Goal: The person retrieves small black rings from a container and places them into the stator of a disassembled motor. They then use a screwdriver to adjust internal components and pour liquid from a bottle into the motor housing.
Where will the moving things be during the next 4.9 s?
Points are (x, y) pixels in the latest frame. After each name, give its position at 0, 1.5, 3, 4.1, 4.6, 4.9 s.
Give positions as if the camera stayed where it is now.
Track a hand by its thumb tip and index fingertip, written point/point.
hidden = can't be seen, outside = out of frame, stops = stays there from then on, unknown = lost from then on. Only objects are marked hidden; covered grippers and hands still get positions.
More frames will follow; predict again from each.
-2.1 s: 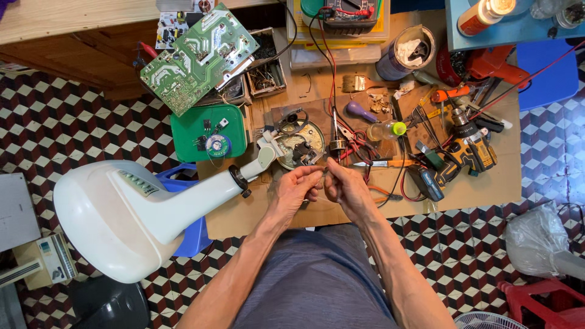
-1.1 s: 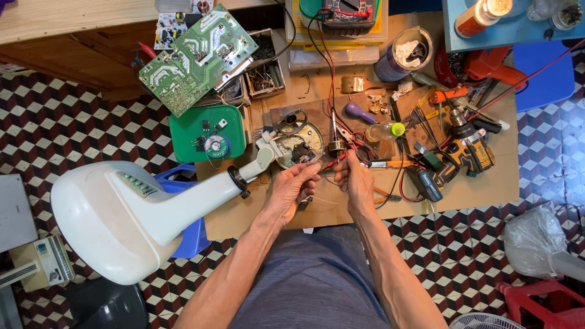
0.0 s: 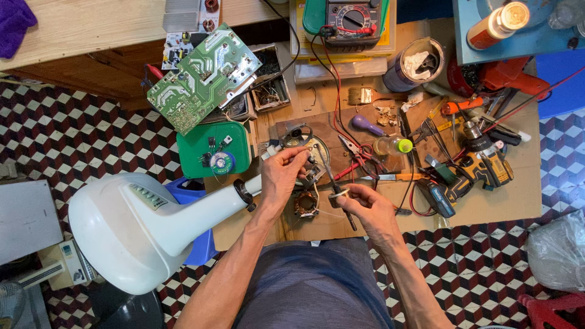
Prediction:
metal motor rotor with shaft: (338, 196) (332, 210) (332, 208) (331, 198) (321, 164) (317, 160)
left hand: (306, 153)/(308, 150) (290, 164)/(295, 164) (303, 177)/(305, 179) (304, 191)/(309, 185) (279, 161)/(280, 154) (290, 148)/(286, 138)
right hand: (343, 200)/(343, 191) (332, 221)/(341, 199) (331, 215)/(338, 194) (332, 201)/(344, 185) (318, 166)/(337, 156) (316, 162)/(335, 154)

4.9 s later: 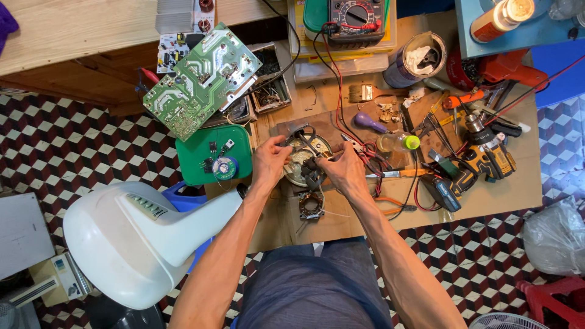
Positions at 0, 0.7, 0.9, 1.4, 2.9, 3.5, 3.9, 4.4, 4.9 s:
metal motor rotor with shaft: (321, 159) (316, 159) (317, 155) (306, 140) stops
motor stator with copper windings: (310, 207) (310, 207) (310, 207) (310, 207) (310, 207) (310, 207) (321, 208) (322, 208) (333, 214)
left hand: (290, 148)/(285, 138) (293, 143)/(289, 136) (294, 143)/(291, 138) (296, 146)/(295, 143) (332, 211)/(323, 199) (316, 225)/(294, 211) (320, 223)/(309, 194) (322, 223)/(308, 198) (347, 225)/(316, 207)
right hand: (319, 161)/(337, 152) (316, 154)/(328, 153) (309, 158)/(326, 144) (304, 143)/(316, 133) (353, 179)/(354, 178) (377, 180)/(376, 188) (390, 223)/(390, 221) (369, 215)/(366, 201) (332, 163)/(330, 166)

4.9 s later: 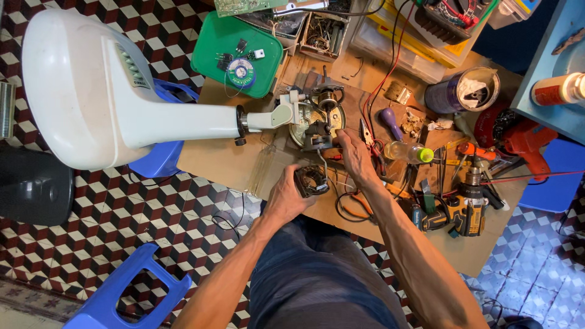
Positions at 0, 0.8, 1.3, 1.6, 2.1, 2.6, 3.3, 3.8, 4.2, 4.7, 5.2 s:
motor stator with copper windings: (311, 180) (316, 172) (331, 179) (337, 175) (343, 170) (338, 167) (344, 159) (335, 156) (331, 159) (327, 163) (335, 162)
motor rear cover with gearbox: (317, 137) (317, 137) (317, 137) (317, 136) (307, 132) (314, 140) (316, 152) (315, 153) (312, 154) (304, 151) (307, 129)
left hand: (317, 197)/(298, 166) (328, 186)/(303, 160) (311, 154)/(297, 150) (317, 117)/(306, 126) (300, 120)/(301, 127) (301, 132)/(306, 143) (310, 134)/(313, 147) (315, 138)/(317, 150) (313, 140)/(315, 150) (304, 133)/(301, 143) (290, 126)/(285, 131)
right hand: (341, 130)/(334, 136) (342, 176)/(330, 177) (346, 173)/(341, 167) (346, 171)/(342, 168) (350, 166)/(344, 163) (344, 163)/(340, 160) (329, 161)/(348, 150) (313, 166)/(351, 143) (309, 167)/(344, 148) (325, 164)/(336, 156) (356, 166)/(343, 154)

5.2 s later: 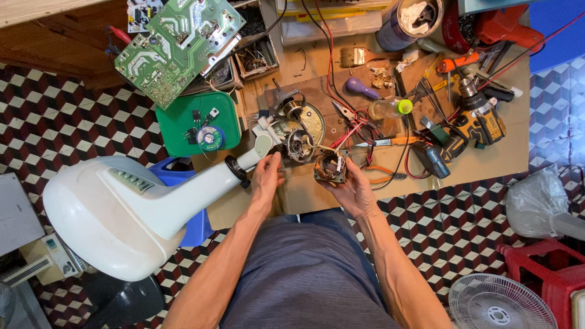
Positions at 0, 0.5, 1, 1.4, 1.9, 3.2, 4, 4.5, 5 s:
motor stator with copper windings: (330, 167) (314, 171) (313, 174) (332, 171) (350, 153) (334, 165) (333, 165) (322, 169) (331, 162)
orange-handled cutting pliers: (385, 174) (385, 174) (385, 174) (385, 174) (385, 174) (385, 174) (436, 185) (405, 149) (382, 170)
left hand: (277, 155)/(276, 158) (333, 181)/(304, 159) (325, 184)/(306, 164) (344, 172)/(331, 165) (360, 154)/(349, 149) (347, 167)/(331, 162) (346, 168)/(330, 158) (337, 173)/(320, 162) (351, 171)/(316, 153)
right hand: (349, 161)/(333, 155) (337, 167)/(321, 165) (347, 174)/(342, 168) (461, 167)/(473, 152) (515, 113)/(519, 99) (398, 168)/(394, 174) (433, 173)/(425, 186) (397, 150)/(394, 156) (385, 175)/(375, 163)

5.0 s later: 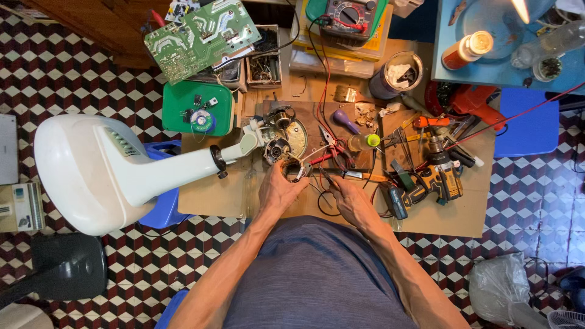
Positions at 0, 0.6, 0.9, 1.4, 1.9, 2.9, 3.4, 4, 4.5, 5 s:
motor stator with copper windings: (293, 170) (297, 173) (297, 172) (296, 171) (299, 176) (300, 180) (297, 189) (300, 198) (299, 193) (299, 193)
orange-handled cutting pliers: (331, 184) (316, 178) (316, 176) (334, 189) (337, 195) stops
left hand: (307, 180)/(283, 161) (308, 184)/(283, 158) (308, 184)/(284, 159) (307, 182)/(283, 156) (304, 188)/(287, 159) (302, 195)/(292, 162) (302, 203)/(285, 174) (299, 209)/(290, 185) (309, 198)/(316, 200) (316, 190)/(321, 189)
right hand: (331, 186)/(327, 176) (315, 183)/(317, 183) (315, 180)/(317, 183) (335, 192)/(335, 185) (311, 168)/(313, 168) (311, 174)/(316, 183) (309, 183)/(311, 193) (314, 195)/(315, 202) (315, 195)/(319, 202) (319, 191)/(323, 196)

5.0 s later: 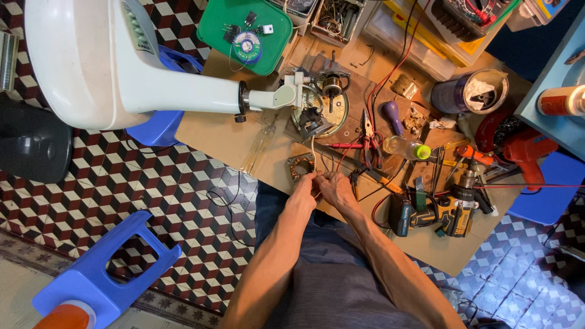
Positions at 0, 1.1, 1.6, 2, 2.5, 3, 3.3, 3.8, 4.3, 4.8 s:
orange-handled cutting pliers: (345, 193) (345, 193) (345, 193) (345, 193) (358, 188) (362, 200) (347, 204) (329, 202) (311, 201) (305, 181)
left hand: (314, 172)/(319, 173) (310, 173)/(313, 175) (311, 172)/(313, 170) (307, 182)/(311, 180) (313, 178)/(306, 171) (310, 177)/(306, 171) (308, 177)/(305, 171) (305, 183)/(302, 174) (313, 194)/(312, 194) (297, 178)/(306, 165)
right hand: (319, 176)/(321, 182) (320, 167)/(321, 176) (319, 172)/(317, 180) (344, 166)/(335, 176) (338, 191)/(356, 187) (353, 194)/(346, 199) (333, 211)/(327, 220) (318, 211)/(318, 224) (298, 206)/(301, 211) (298, 188)/(306, 187)

